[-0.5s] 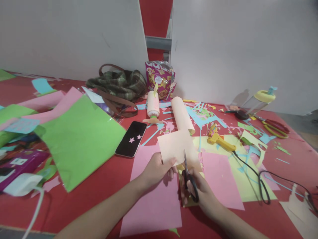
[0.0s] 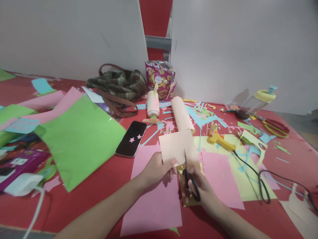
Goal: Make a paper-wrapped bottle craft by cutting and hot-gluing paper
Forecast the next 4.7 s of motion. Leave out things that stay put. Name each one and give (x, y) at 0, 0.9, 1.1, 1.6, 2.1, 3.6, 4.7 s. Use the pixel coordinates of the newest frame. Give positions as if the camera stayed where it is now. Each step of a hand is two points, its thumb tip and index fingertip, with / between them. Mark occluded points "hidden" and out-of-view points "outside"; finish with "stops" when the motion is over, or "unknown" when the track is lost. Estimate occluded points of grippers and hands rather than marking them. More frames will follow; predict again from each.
black-handled scissors: (188, 175) (188, 174) (187, 175) (185, 179) (186, 177) (189, 181) (185, 177)
folded peach paper sheet: (178, 149) (182, 147) (180, 148) (177, 152) (178, 152) (179, 148) (183, 153)
left hand: (177, 160)/(175, 174) (176, 156)/(175, 156) (180, 161)/(180, 171) (179, 162)/(180, 182) (179, 163)/(178, 181) (171, 150)/(169, 164) (175, 157)/(170, 173)
right hand: (187, 180)/(189, 182) (188, 177)/(189, 182) (187, 179)/(187, 184) (186, 185)/(184, 186) (186, 183)/(184, 184) (209, 184)/(190, 196) (193, 185)/(182, 185)

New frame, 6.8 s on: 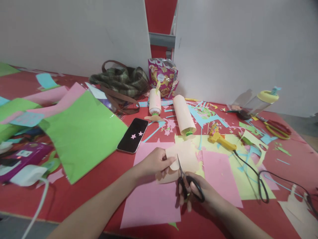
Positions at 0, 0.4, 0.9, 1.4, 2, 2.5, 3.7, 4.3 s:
left hand: (176, 159)/(167, 174) (175, 160)/(166, 173) (176, 159)/(167, 172) (177, 160)/(168, 175) (176, 159)/(167, 175) (176, 159)/(166, 174) (179, 167)/(173, 182) (180, 167)/(174, 182)
right hand: (192, 185)/(182, 189) (194, 178)/(185, 186) (194, 175)/(186, 184) (194, 181)/(185, 188) (189, 184)/(185, 189) (188, 186)/(188, 185) (190, 184)/(189, 182) (187, 183)/(189, 183)

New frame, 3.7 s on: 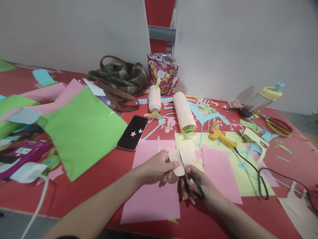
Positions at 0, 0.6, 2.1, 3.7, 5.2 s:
black-handled scissors: (186, 175) (185, 175) (198, 160) (186, 158) (192, 161)
folded peach paper sheet: (188, 157) (188, 158) (180, 171) (192, 190) (181, 157)
left hand: (179, 164)/(173, 179) (180, 165)/(174, 179) (178, 158)/(182, 156) unknown
right hand: (190, 182)/(188, 179) (187, 180)/(188, 180) (192, 169)/(200, 165) (194, 166)/(191, 162) (184, 162)/(195, 160)

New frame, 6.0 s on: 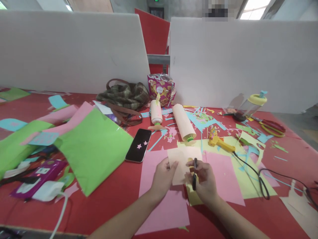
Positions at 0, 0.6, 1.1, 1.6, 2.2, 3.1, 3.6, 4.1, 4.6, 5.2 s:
black-handled scissors: (195, 173) (194, 169) (195, 172) (191, 167) (185, 172) stops
folded peach paper sheet: (183, 163) (184, 160) (187, 157) (184, 158) (167, 143) (169, 144) (168, 146) stops
left hand: (179, 162)/(178, 162) (180, 166)/(183, 162) (182, 166)/(181, 161) (178, 164)/(178, 161) (165, 151)/(163, 147) (168, 154)/(165, 147) stops
right hand: (189, 173)/(196, 172) (190, 170)/(196, 169) (191, 176)/(194, 173) (187, 171)/(193, 168) (185, 178)/(188, 179) (185, 179)/(186, 179) (184, 181)/(185, 182) (184, 181)/(185, 182) (185, 179)/(186, 180) (184, 178)/(187, 180)

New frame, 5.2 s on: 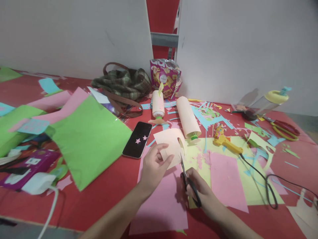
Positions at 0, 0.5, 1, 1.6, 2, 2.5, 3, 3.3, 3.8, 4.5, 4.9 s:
folded peach paper sheet: (170, 146) (171, 146) (171, 146) (172, 147) (172, 147) (173, 148) (174, 148) (174, 149) (175, 150) (177, 153) (178, 154)
left hand: (171, 156)/(168, 147) (172, 156)/(169, 147) (172, 156)/(169, 147) (173, 157)/(170, 148) (172, 157)/(169, 148) (174, 159)/(171, 150) (175, 160)/(172, 150) (175, 159)/(172, 150) (176, 161)/(173, 152) (178, 163)/(175, 153) (179, 164)/(176, 151)

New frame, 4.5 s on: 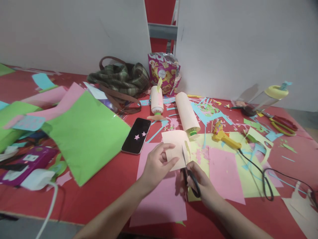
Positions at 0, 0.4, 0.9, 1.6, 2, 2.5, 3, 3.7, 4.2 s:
folded peach paper sheet: (176, 149) (177, 150) (176, 149) (177, 150) (179, 152) (180, 153) (181, 153) (182, 154) (184, 153)
left hand: (177, 158)/(174, 148) (177, 159)/(175, 146) (178, 159)/(175, 146) (179, 160)/(176, 147) (180, 163)/(178, 149) (181, 164)/(179, 150) (181, 164)/(180, 150) (179, 166)/(181, 153) (176, 166)/(180, 154)

